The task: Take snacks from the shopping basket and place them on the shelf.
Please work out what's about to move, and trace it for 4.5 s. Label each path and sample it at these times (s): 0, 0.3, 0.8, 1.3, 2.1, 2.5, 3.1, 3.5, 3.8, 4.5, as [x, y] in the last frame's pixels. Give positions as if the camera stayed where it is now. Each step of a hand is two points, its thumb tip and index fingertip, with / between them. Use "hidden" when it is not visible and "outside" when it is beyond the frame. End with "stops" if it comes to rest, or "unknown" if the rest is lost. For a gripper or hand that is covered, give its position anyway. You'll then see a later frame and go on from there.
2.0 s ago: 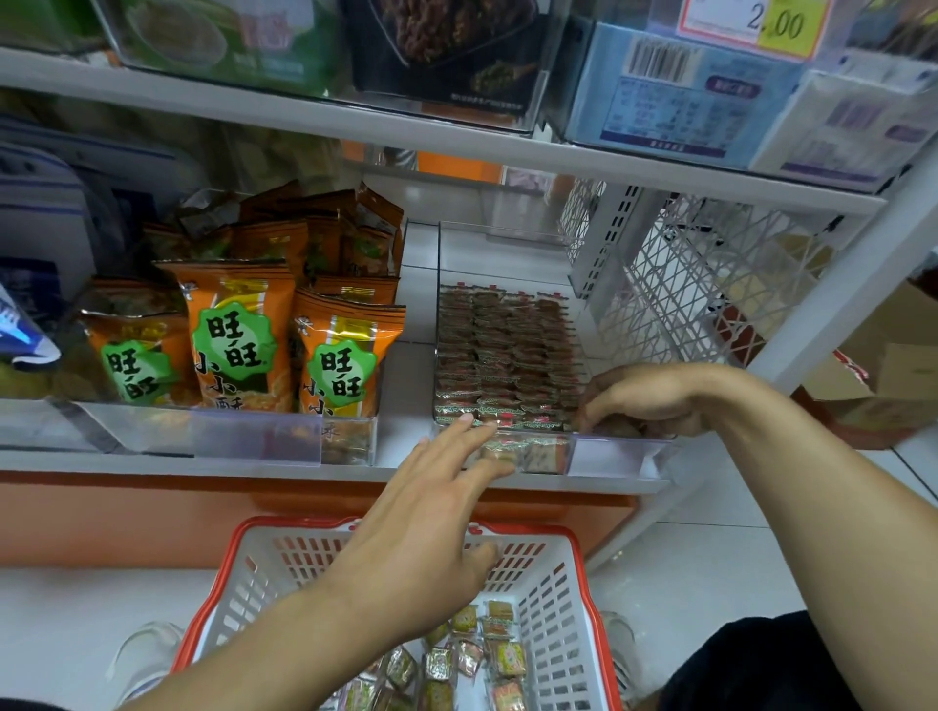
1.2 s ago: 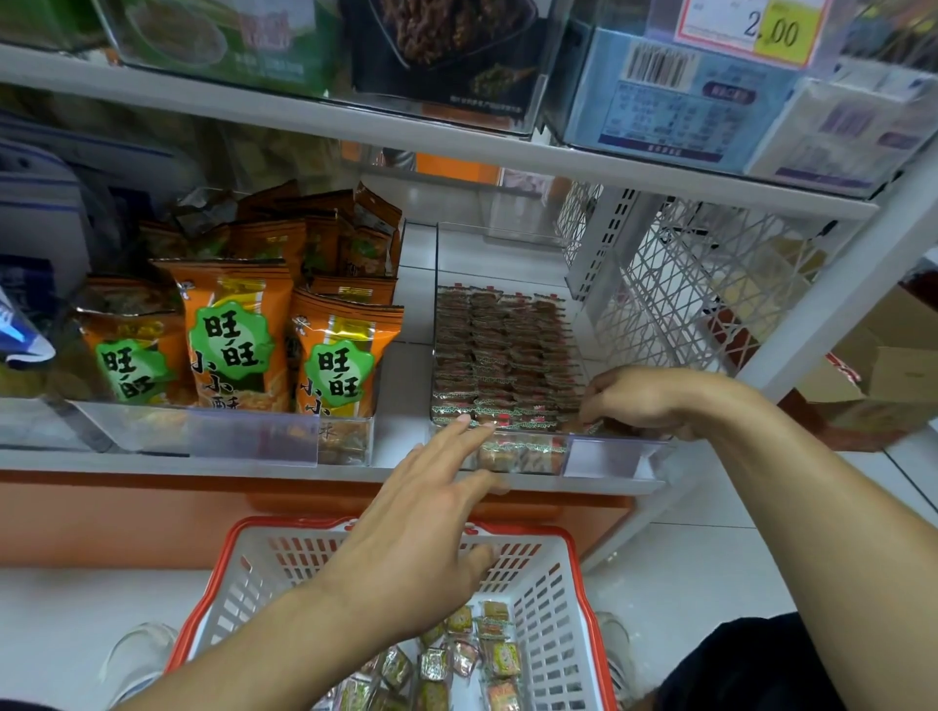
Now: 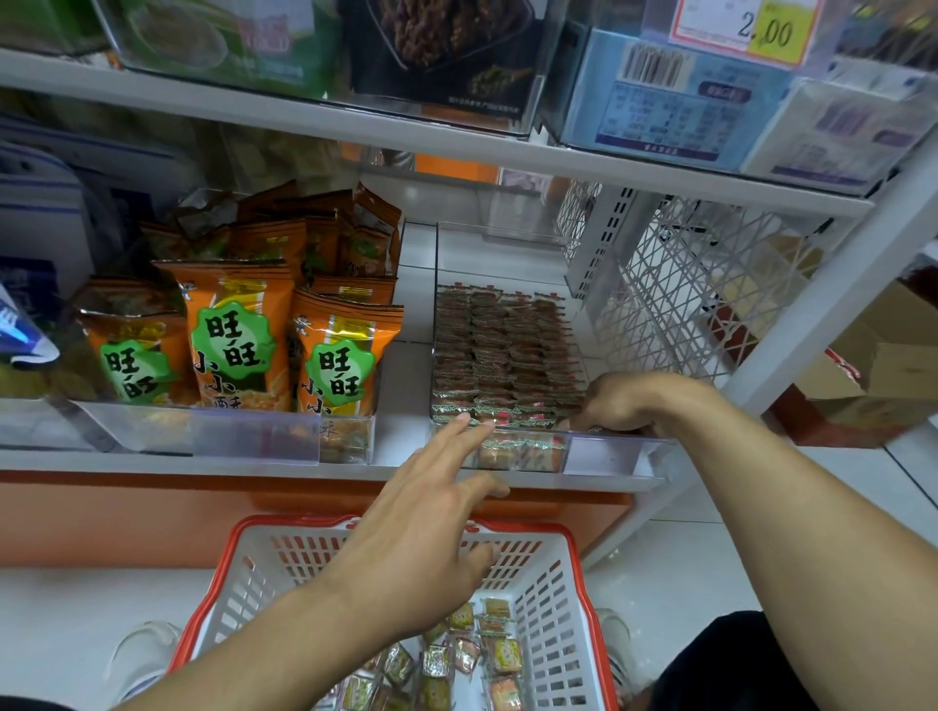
left hand: [515, 547]/[524, 480] [512, 545]/[521, 480] [515, 549]/[523, 484] [511, 548]/[523, 484] [515, 551]/[520, 485] [514, 556]/[520, 493] [511, 533]/[516, 470] [530, 386]/[523, 351] [506, 373]/[510, 360] [542, 483]/[558, 391]
right hand: [557, 423]/[580, 423] [564, 430]/[577, 435] [583, 423]/[595, 429] [564, 431]/[578, 433] [566, 409]/[590, 416] [579, 423]/[581, 427] [560, 443]/[582, 432] [542, 370]/[524, 359] [545, 344]/[518, 350] [578, 304]/[581, 296]

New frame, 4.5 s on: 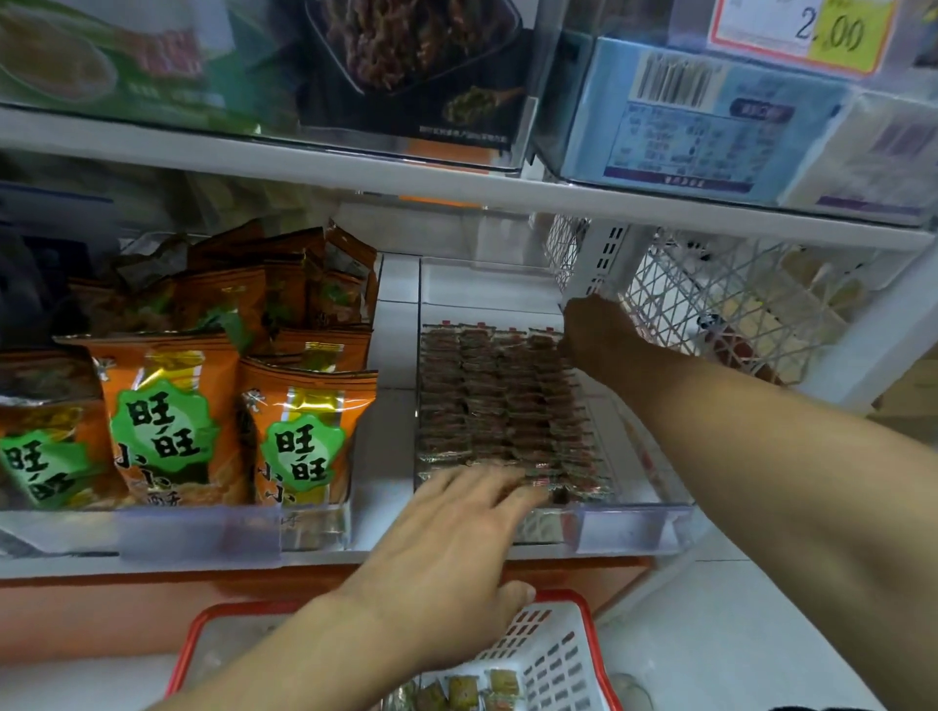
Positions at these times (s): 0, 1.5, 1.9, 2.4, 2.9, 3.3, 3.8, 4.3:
bunch of small wrapped snacks: hidden hidden hidden hidden outside outside [422, 647] [453, 629]
left hand: [553, 575]/[565, 459] outside outside outside outside outside [379, 640]/[392, 580] [434, 605]/[448, 596]
right hand: [577, 341]/[580, 331] outside outside outside outside outside outside/[466, 620] [489, 621]/[476, 542]

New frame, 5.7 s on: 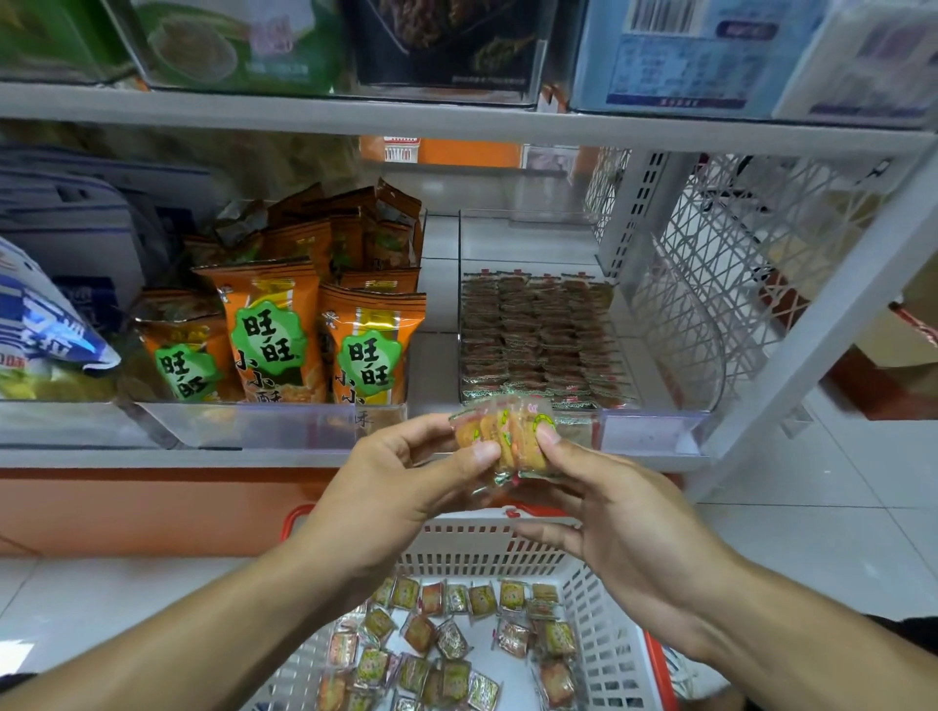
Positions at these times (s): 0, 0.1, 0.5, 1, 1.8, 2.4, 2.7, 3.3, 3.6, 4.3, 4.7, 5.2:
bunch of small wrapped snacks: [504, 437] [511, 437] [508, 434] [511, 428] [507, 499] hidden hidden hidden hidden hidden hidden hidden
left hand: [496, 453]/[497, 423] [503, 455]/[500, 426] [468, 423]/[474, 425] [494, 453]/[475, 412] [469, 422]/[533, 468] [561, 473]/[567, 378] [558, 477]/[572, 375] [559, 487]/[573, 375] [557, 492]/[577, 383] [424, 648]/[436, 608] [433, 706]/[453, 655] [461, 703]/[475, 679]
right hand: [540, 435]/[502, 443] [544, 432]/[508, 435] [551, 439]/[557, 416] [529, 424]/[500, 419] [488, 542]/[472, 463] [624, 300]/[620, 278] [613, 293]/[612, 276] [621, 326]/[613, 289] [614, 308]/[612, 308] [540, 599]/[520, 596] [562, 676]/[520, 617] [545, 678]/[521, 635]

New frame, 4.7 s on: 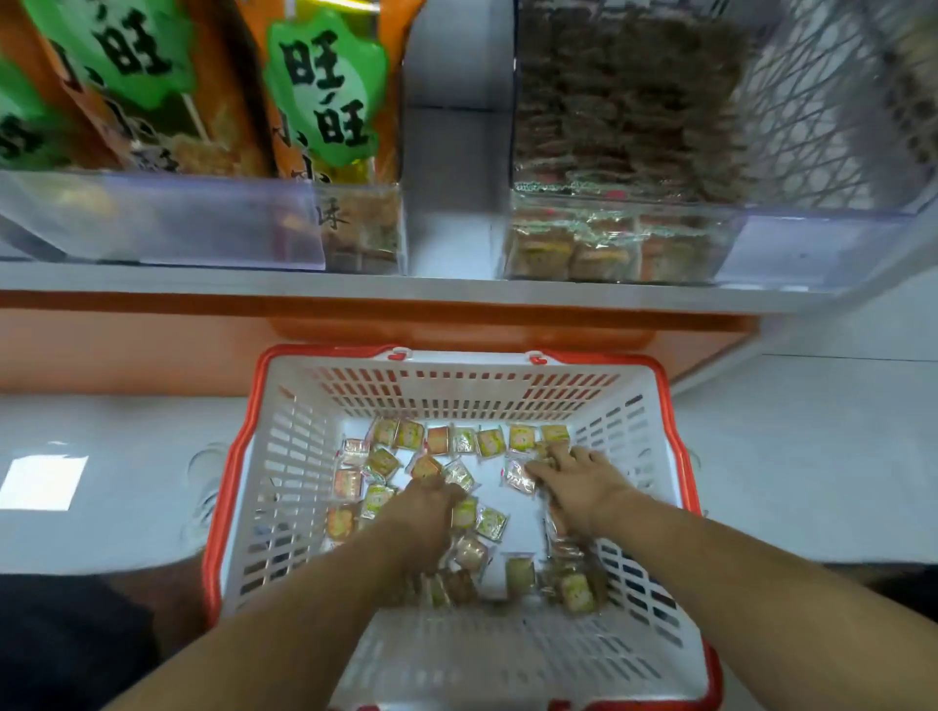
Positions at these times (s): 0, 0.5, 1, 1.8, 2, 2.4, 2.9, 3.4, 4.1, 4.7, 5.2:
bunch of orange wrapped snacks: hidden hidden [531, 474] [580, 305] [581, 279] [577, 250] [557, 238] [626, 198] [604, 217] [553, 262] [591, 289]
small bunch of yellow wrapped snacks: hidden hidden [459, 481] [486, 375] [498, 360] [497, 319] [501, 368] [458, 307] [493, 307] [443, 201] [459, 200]
left hand: [441, 537]/[461, 493] [468, 531]/[481, 511] [459, 469]/[479, 457] [527, 243]/[576, 272] [536, 242]/[579, 266] [521, 243]/[535, 234] [470, 151]/[564, 238] [479, 199]/[501, 247] [517, 215]/[530, 255] [515, 183]/[528, 216] [545, 188]/[528, 269]
right hand: [572, 513]/[530, 460] [553, 514]/[529, 475] [547, 497]/[527, 472] [551, 341]/[520, 285] [557, 266]/[519, 230] [586, 215]/[549, 216] [565, 279]/[532, 195] [659, 221]/[605, 152] [602, 243]/[594, 159] [583, 311]/[526, 182] [621, 344]/[545, 197]

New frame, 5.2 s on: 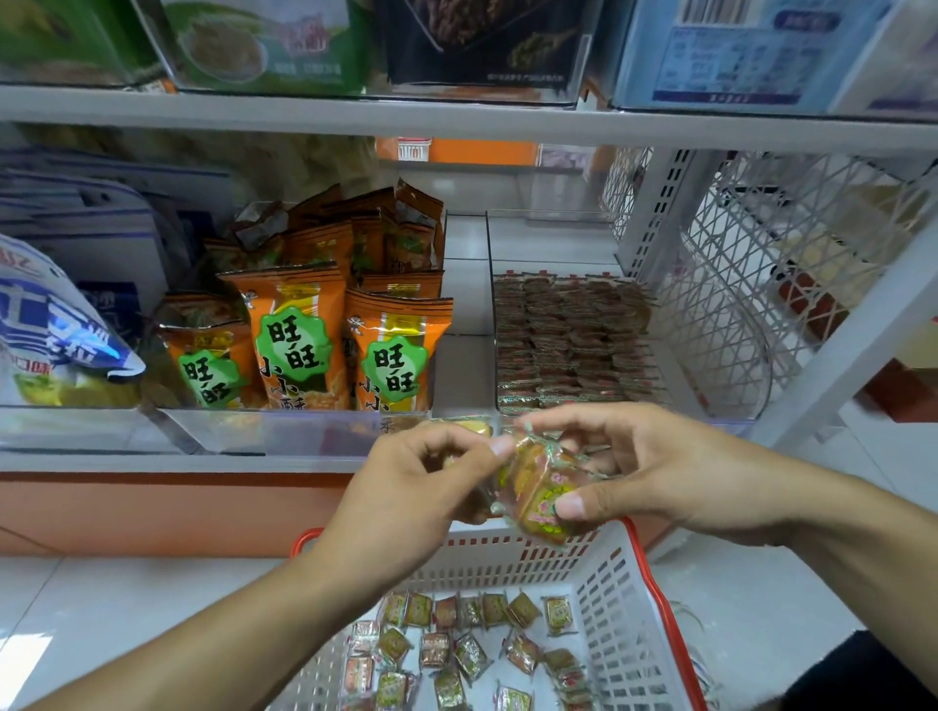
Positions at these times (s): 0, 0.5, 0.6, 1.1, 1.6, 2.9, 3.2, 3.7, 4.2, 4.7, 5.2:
bunch of orange wrapped snacks: [539, 484] [531, 430] [532, 445] [562, 439] hidden hidden hidden hidden hidden hidden hidden
small bunch of yellow wrapped snacks: [466, 440] [454, 395] [455, 411] [494, 445] [532, 397] [501, 413] [493, 393] [477, 396] [506, 392] [529, 433] hidden
left hand: [506, 441]/[506, 470] [485, 405]/[505, 399] [475, 405]/[505, 424] [512, 389]/[537, 418] [574, 419]/[580, 399] [467, 393]/[505, 349] [458, 394]/[441, 326] [458, 422]/[484, 358] [472, 406]/[462, 376] [498, 408]/[513, 398] [555, 506]/[578, 402]
right hand: [559, 516]/[513, 428] [573, 466]/[504, 435] [561, 484]/[518, 416] [581, 479]/[563, 413] [654, 325]/[649, 303] [519, 462]/[520, 420] [540, 422]/[530, 386] [502, 449]/[477, 397] [541, 401]/[541, 384] [533, 453]/[515, 392] [656, 330]/[660, 307]

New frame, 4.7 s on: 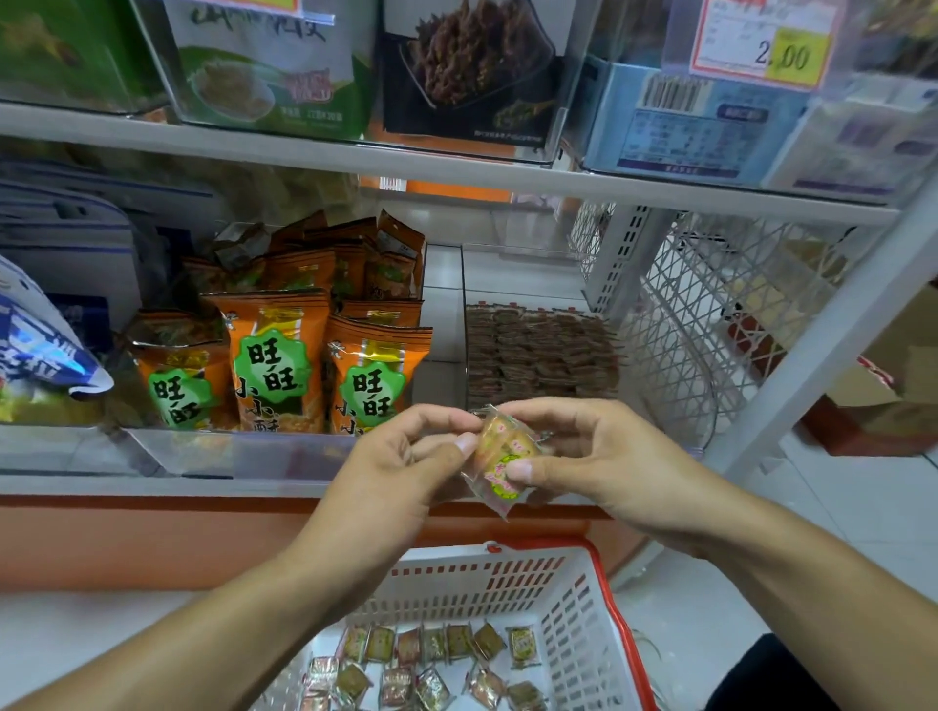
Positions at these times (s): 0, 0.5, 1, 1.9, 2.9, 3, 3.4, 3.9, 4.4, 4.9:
stack of green-edged wrapped snacks: hidden hidden hidden hidden [478, 563] [471, 547] [465, 511] [455, 488] [460, 497] [480, 478]
left hand: [474, 434]/[489, 425] [524, 531]/[548, 430] [518, 537]/[543, 480] outside [468, 521]/[513, 549] [475, 495]/[510, 516] [478, 454]/[505, 471] [491, 528]/[482, 452] [485, 539]/[485, 433] [501, 518]/[489, 431]
right hand: [506, 479]/[490, 419] [620, 363]/[623, 343] [616, 356]/[611, 352] outside/[522, 676] [448, 611]/[446, 516] [454, 571]/[447, 484] [477, 554]/[461, 442] [503, 474]/[489, 452] [505, 503]/[459, 485] [525, 498]/[477, 471]

